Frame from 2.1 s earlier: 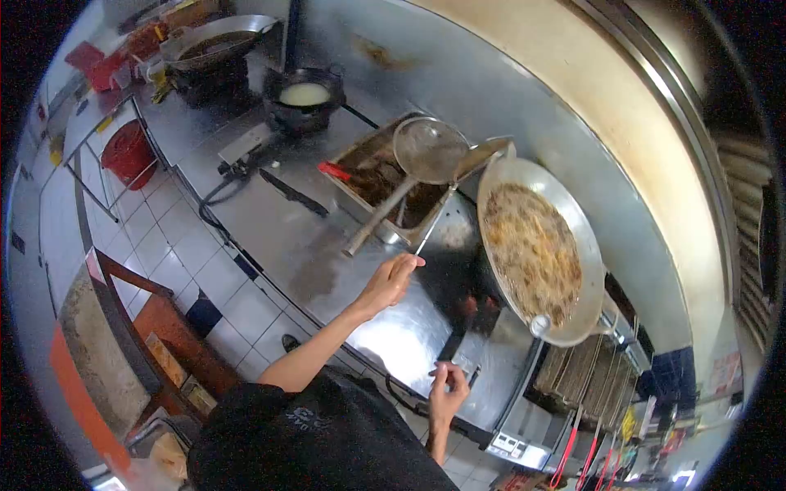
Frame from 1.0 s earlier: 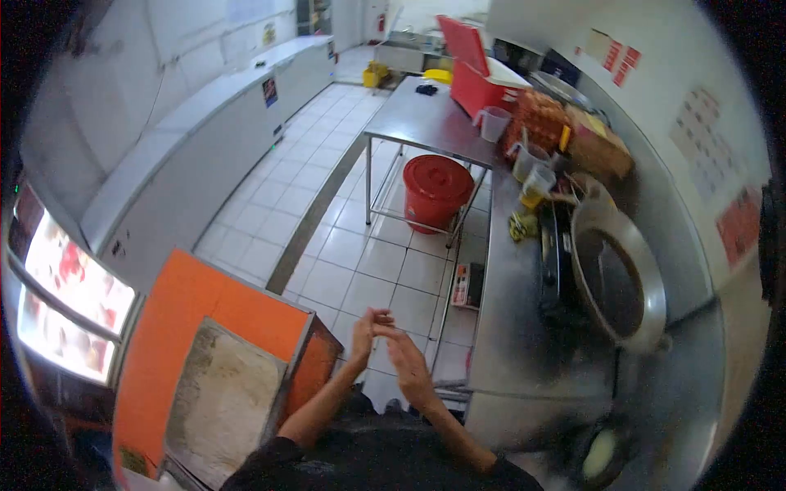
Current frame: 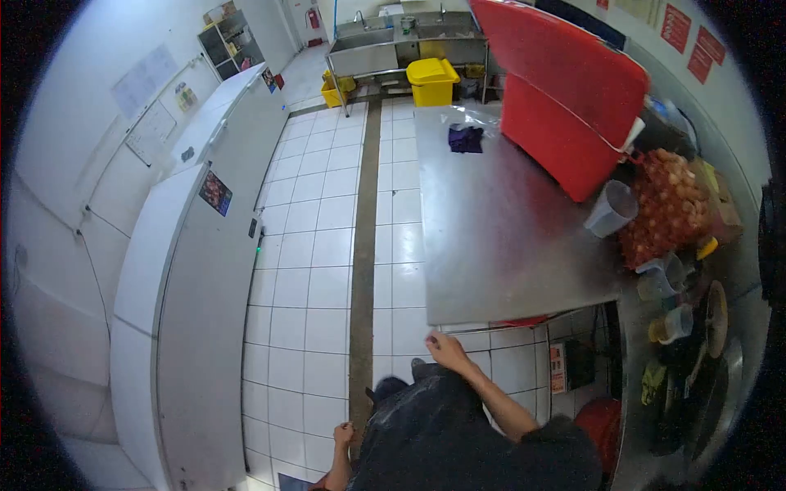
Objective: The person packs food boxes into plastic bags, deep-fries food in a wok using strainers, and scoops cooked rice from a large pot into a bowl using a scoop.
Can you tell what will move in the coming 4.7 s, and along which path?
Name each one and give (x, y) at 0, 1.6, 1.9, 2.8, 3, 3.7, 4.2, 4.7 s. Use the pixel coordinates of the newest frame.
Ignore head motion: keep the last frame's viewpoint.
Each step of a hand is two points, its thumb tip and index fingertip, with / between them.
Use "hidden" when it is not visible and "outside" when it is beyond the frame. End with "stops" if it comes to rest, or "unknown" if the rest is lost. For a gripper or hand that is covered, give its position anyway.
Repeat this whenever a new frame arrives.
left hand: (349, 423)/(353, 425) outside unknown
right hand: (427, 344)/(428, 340) outside unknown

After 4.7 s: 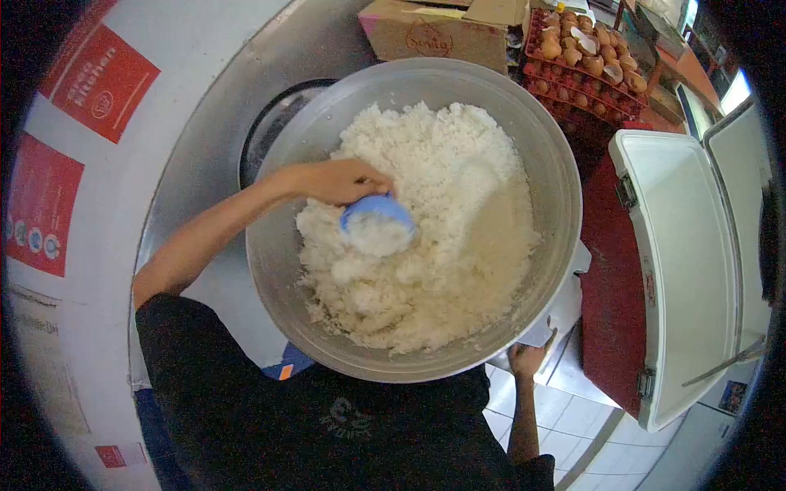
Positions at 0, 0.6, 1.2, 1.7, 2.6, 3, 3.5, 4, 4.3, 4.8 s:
blue plastic rice scoop: (376, 218) (336, 195) (302, 209) stops
left hand: (388, 193)/(390, 201) (328, 176)/(333, 170) outside (610, 477)/(613, 471) outside/(637, 486) outside unknown
right hand: (509, 339)/(531, 315) (516, 341)/(530, 320) (560, 463)/(556, 461) outside outside unknown

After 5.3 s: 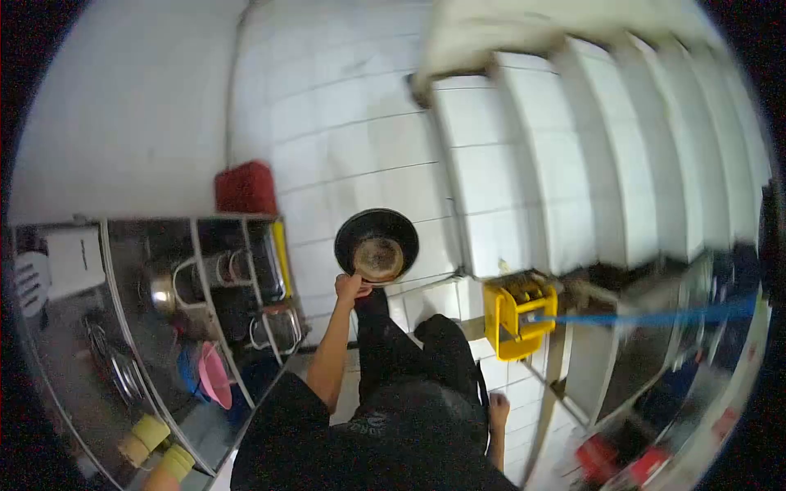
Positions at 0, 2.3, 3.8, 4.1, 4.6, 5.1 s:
black round bowl: (377, 245) (669, 450) (671, 440) stops
left hand: (359, 271)/(360, 277) (652, 382)/(653, 381) (694, 432)/(693, 431) stops
right hand: (492, 394)/(490, 396) (654, 456)/(653, 458) (669, 444)/(665, 446) stops

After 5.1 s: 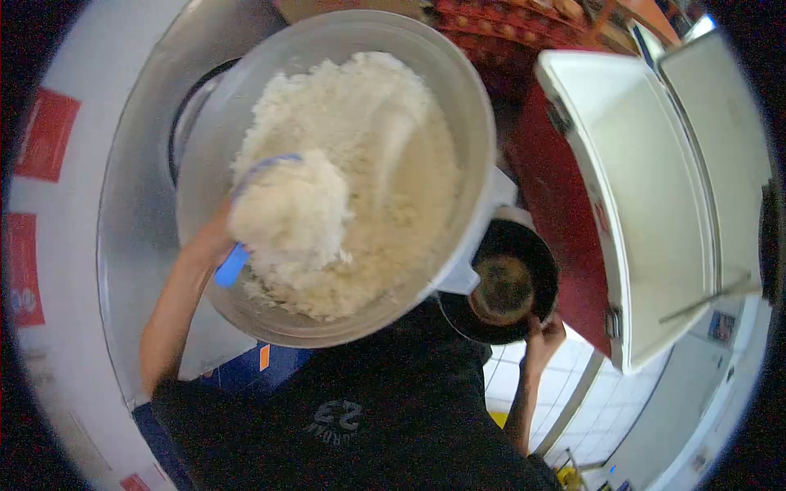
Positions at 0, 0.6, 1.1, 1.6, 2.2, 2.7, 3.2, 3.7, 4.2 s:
blue plastic rice scoop: (268, 206) (549, 324) (510, 329) (237, 221) (261, 204) (242, 210) (360, 104) (410, 83) (421, 97)
black round bowl: (499, 284) (521, 306) (508, 304) (515, 298) (511, 291) (512, 290) (511, 287) (515, 293) (517, 292)
left hand: (270, 192)/(282, 184) (501, 292)/(498, 276) (492, 314)/(488, 304) (226, 160)/(234, 148) (262, 191)/(265, 203) (252, 192)/(260, 200) (353, 87)/(345, 80) (378, 68)/(363, 62) (382, 91)/(372, 92)
right hand: (532, 314)/(540, 329) (546, 341)/(553, 352) (536, 346)/(542, 355) (548, 325)/(553, 329) (544, 323)/(548, 314) (546, 319)/(548, 319) (546, 320)/(544, 324) (546, 323)/(556, 336) (551, 320)/(562, 329)

